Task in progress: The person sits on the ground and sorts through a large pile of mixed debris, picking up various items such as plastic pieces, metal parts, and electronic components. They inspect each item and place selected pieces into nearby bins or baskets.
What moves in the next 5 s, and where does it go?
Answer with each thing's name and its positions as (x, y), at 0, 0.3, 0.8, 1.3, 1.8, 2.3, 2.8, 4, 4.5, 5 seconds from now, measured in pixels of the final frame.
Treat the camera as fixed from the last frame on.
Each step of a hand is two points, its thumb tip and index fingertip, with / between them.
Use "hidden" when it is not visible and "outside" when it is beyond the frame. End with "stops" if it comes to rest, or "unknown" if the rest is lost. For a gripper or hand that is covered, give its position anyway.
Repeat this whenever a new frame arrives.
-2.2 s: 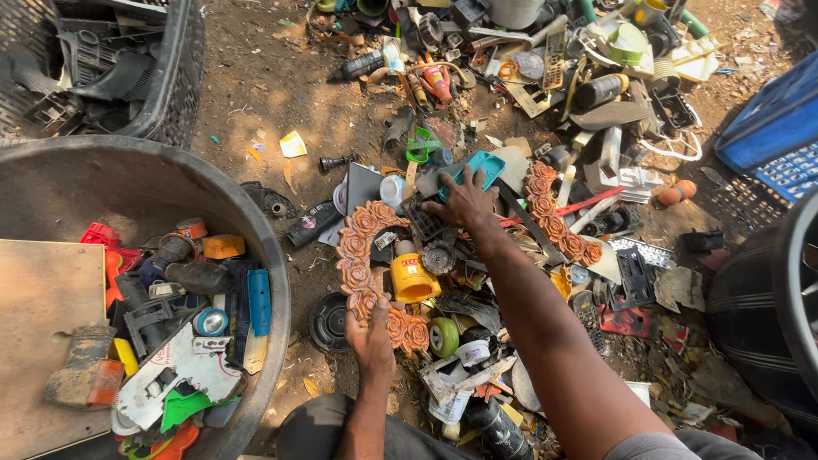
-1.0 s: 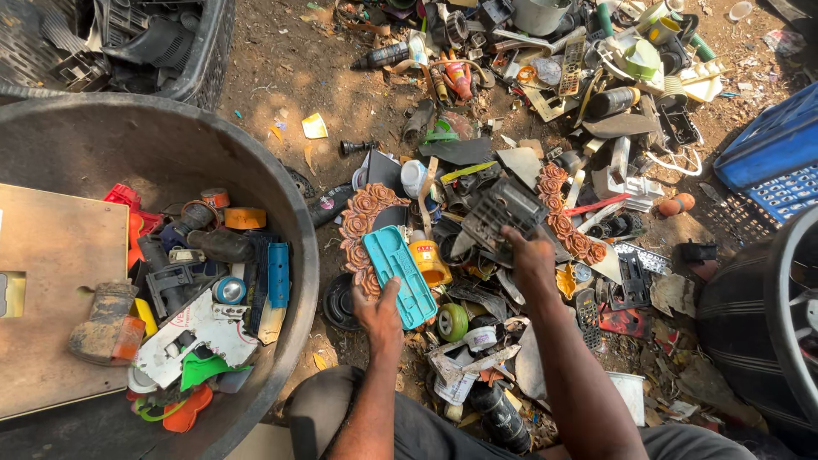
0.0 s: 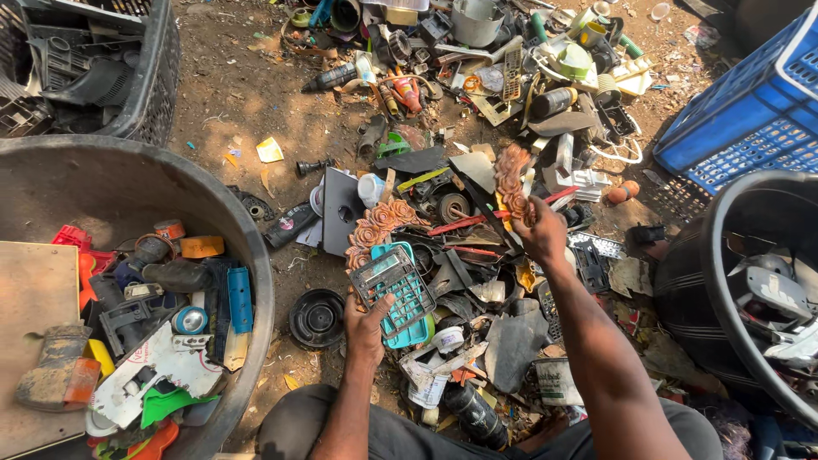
brown rose-patterned curved frame piece: (373, 230) (372, 241) (27, 299) (78, 334) stops
second brown rose-patterned frame piece: (514, 185) (392, 260) (152, 339) (185, 431) stops
turquoise plastic tray: (403, 300) (405, 306) (175, 323) (145, 339) stops
black plastic grid casing: (391, 291) (377, 290) (143, 378) (184, 399) stops
black toy gun: hidden hidden hidden (494, 246) (366, 288) (363, 282) (371, 278) (91, 311) stops
yellow-edged plastic piece: (423, 179) (423, 179) (423, 179) (423, 179) (423, 179) (414, 175) (416, 262) (166, 320) stops
small dark plastic part: hidden hidden hidden hidden hidden hidden hidden (435, 284) (432, 324) (516, 323)
left hand: (391, 301)/(375, 282) (387, 301)/(376, 278) (174, 377)/(172, 329) (407, 298)/(398, 286) (393, 302)/(390, 306) (393, 303)/(382, 292) (371, 295)/(383, 285) (380, 325)/(376, 318) (408, 332)/(422, 329) (402, 330)/(404, 326)
right hand: (514, 225)/(530, 199) (416, 323)/(429, 276) (280, 336)/(269, 298) (500, 262)/(505, 249) (445, 315)/(447, 296) (408, 196)/(409, 179) (425, 288)/(429, 276) (451, 284)/(454, 269) (448, 346)/(448, 344) (538, 326)/(534, 313)

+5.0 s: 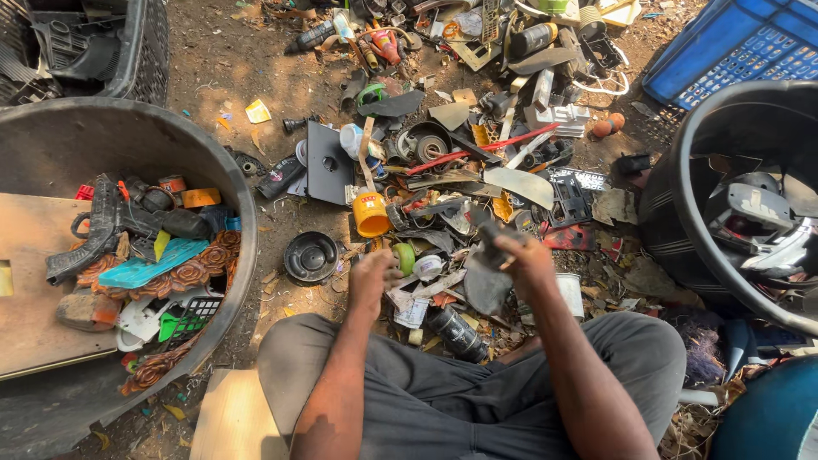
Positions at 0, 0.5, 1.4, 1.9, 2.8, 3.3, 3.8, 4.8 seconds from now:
flat grey rounded sheet: (486, 284) (486, 284) (495, 289) (544, 224) (436, 254) (348, 222) (386, 222) (142, 223)
dark rectangular keypad casing: hidden hidden hidden hidden (457, 272) (370, 251) (401, 253) (218, 216)
long white rectangular frame: hidden hidden (440, 285) (445, 277) (438, 281) (434, 284) (488, 202) (59, 339)
left hand: (390, 260)/(394, 258) (423, 228)/(420, 229) (426, 267)/(415, 252) (477, 279)/(464, 262) (433, 262)/(431, 251) (355, 239)/(339, 233) (390, 241)/(373, 233) (336, 274)/(326, 258)
right hand: (509, 241)/(510, 235) (495, 249)/(496, 236) (492, 263)/(470, 247) (551, 231)/(562, 226) (464, 261)/(464, 252) (483, 264)/(471, 249) (499, 240)/(494, 246) (448, 266)/(450, 243)

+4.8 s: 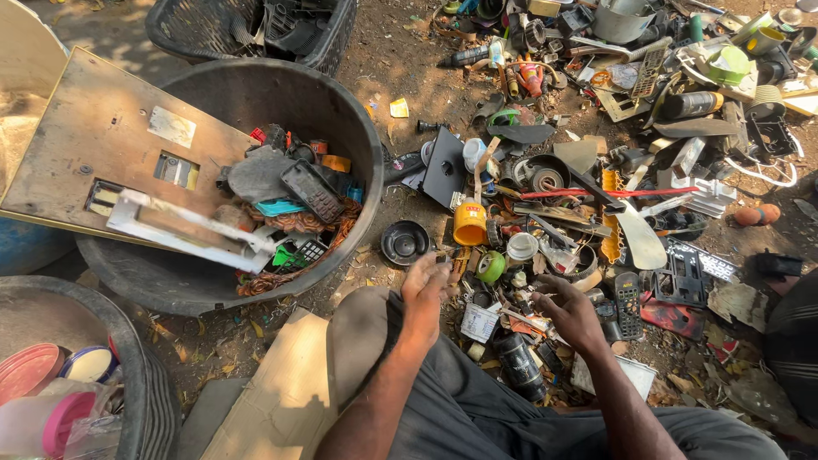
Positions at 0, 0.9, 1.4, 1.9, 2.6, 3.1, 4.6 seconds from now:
whitish metal pot: (613, 377) (613, 377) (613, 377) (613, 377) (637, 293) (535, 282) hidden
white printed plastic cup: (479, 322) (479, 322) (479, 322) (479, 322) (479, 322) hidden (554, 276)
right hand: (537, 296)/(543, 276) (623, 382)/(625, 352) (573, 367)/(574, 340) (583, 430)/(573, 387) (622, 328)/(619, 327) (533, 324)/(542, 314) (569, 290)/(568, 292)

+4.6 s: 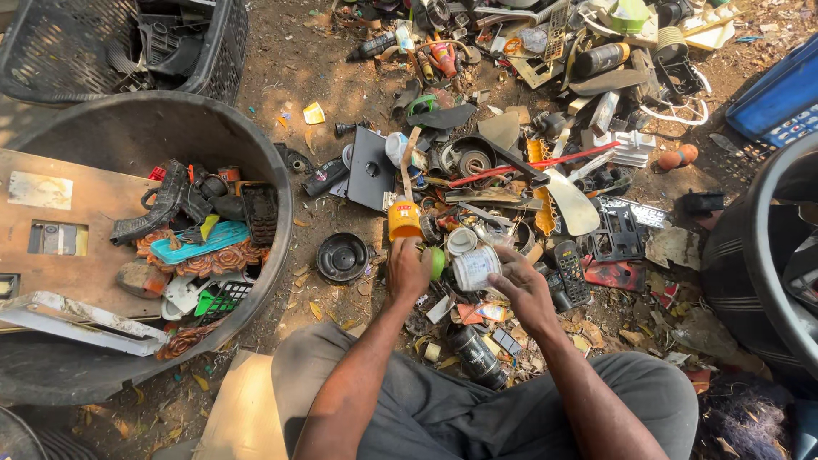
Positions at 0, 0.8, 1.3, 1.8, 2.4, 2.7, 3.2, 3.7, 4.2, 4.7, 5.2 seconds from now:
white printed plastic cup: (476, 267) (473, 311) (283, 246) (197, 184) (197, 184) (197, 184) hidden hidden hidden hidden hidden
yellow plastic mug: (404, 221) (395, 192) (137, 191) (216, 153) stops
small white round cap: (461, 241) (397, 214) (187, 218) (261, 186) (261, 186) (261, 186) hidden hidden hidden hidden hidden
black tablet case with round hole: (372, 169) (372, 169) (372, 169) (372, 169) (377, 157) (387, 156) (212, 180) (212, 198) stops
white cup with blue label: (397, 148) (397, 148) (397, 148) (397, 148) (397, 148) (397, 148) (397, 148) (397, 148) (397, 148) (397, 159) (202, 167)
white cup with pink print: hidden hidden hidden hidden hidden (356, 154) (356, 154) (356, 154) (356, 150) (280, 160) (179, 174)
left hand: (433, 252)/(421, 244) (387, 212)/(379, 202) (166, 242)/(135, 228) (384, 251)/(375, 234) (357, 192)/(335, 186) (392, 190)/(383, 187) (290, 247)/(291, 241) (376, 196)/(372, 185) (396, 174)/(374, 143) (393, 165)/(381, 154) (221, 179)/(168, 147)
right hand: (488, 282)/(489, 283) (465, 298)/(479, 301) (284, 251)/(303, 233) (490, 319)/(494, 304) (453, 327)/(465, 288) (446, 322)/(457, 293) (443, 328)/(453, 298) (465, 295)/(487, 259) (471, 286)/(481, 264) (459, 298)/(459, 276) (459, 307)/(464, 284)

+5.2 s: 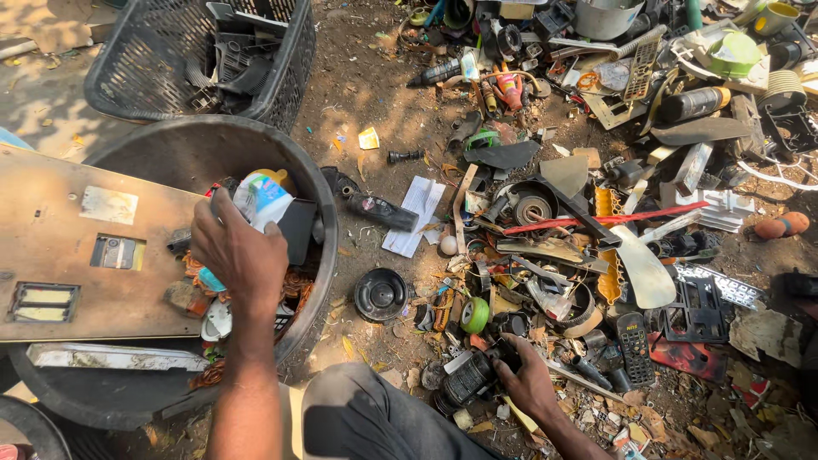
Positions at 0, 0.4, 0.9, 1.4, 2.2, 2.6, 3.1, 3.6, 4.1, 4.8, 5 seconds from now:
white cup with blue label: (266, 202) (317, 236) stops
white cup with pink print: (245, 198) (228, 180) stops
black cosmetic bottle: (381, 211) (381, 211) (383, 232) (385, 255) (398, 319) (387, 320) (588, 433) outside outside hidden hidden
black round lid: (381, 294) (381, 294) (381, 294) (381, 294) (430, 321) (429, 314) (584, 411) outside hidden hidden hidden
black wide-neck bottle: (465, 381) (465, 381) (465, 381) (465, 381) (497, 348) (512, 333) (648, 416) outside outside hidden hidden
black remote control: (635, 349) (635, 349) (635, 349) (635, 349) (635, 349) (635, 349) (635, 349) (635, 349) (625, 334) (611, 315) (506, 378)
left hand: (281, 218)/(238, 188) (412, 229)/(415, 209) (417, 197)/(410, 183) (397, 245)/(384, 245) (414, 293)/(403, 292) (401, 288)/(392, 283) (533, 357)/(539, 351) outside (517, 313)/(515, 310) (511, 336)/(510, 324) (519, 354)/(521, 332)
right hand: (499, 362)/(506, 337) (524, 351)/(532, 321) (511, 351)/(525, 311) (501, 348)/(517, 304) (471, 384)/(459, 356) (501, 376)/(529, 335) (641, 456)/(650, 413) outside outside (611, 334)/(613, 329) (581, 316)/(591, 326)

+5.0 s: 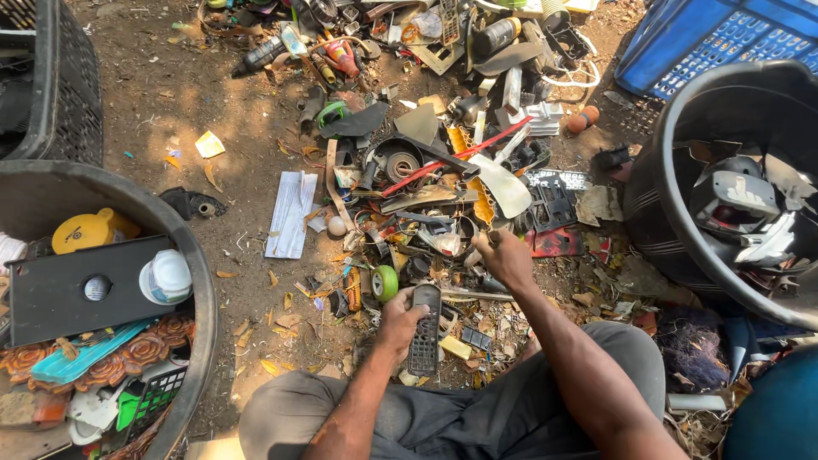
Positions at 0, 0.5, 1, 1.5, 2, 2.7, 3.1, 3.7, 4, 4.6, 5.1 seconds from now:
white cup with blue label: (166, 277) (166, 277) (166, 277) (166, 277) (166, 277) (166, 277) (166, 277) (166, 277) (166, 277) (166, 277) (305, 274)
black remote control: (424, 330) (396, 307) (407, 308) (398, 310) (400, 315) (405, 317) (407, 319) (296, 332) (216, 342) outside outside
round ribbed plastic disc: hidden (508, 221) outside hidden hidden hidden hidden hidden hidden hidden hidden
beige electronic casing: hidden hidden hidden hidden hidden (430, 268) (390, 291) (210, 315) outside outside outside
left hand: (428, 304)/(424, 284) (386, 278)/(382, 266) (393, 283)/(378, 268) (392, 284)/(384, 264) (396, 285)/(385, 264) (393, 276)/(396, 262) (375, 274)/(387, 262) (236, 297)/(203, 280) outside (163, 279)/(140, 273) (296, 279)/(279, 257)
right hand: (468, 250)/(478, 255) (521, 227)/(522, 229) (565, 229)/(562, 226) (606, 201)/(612, 191) (516, 220)/(523, 226) (443, 283)/(450, 279) (426, 314)/(428, 298) (464, 295)/(468, 270) (447, 300)/(450, 276) (441, 306)/(445, 287) (434, 308)/(436, 288)

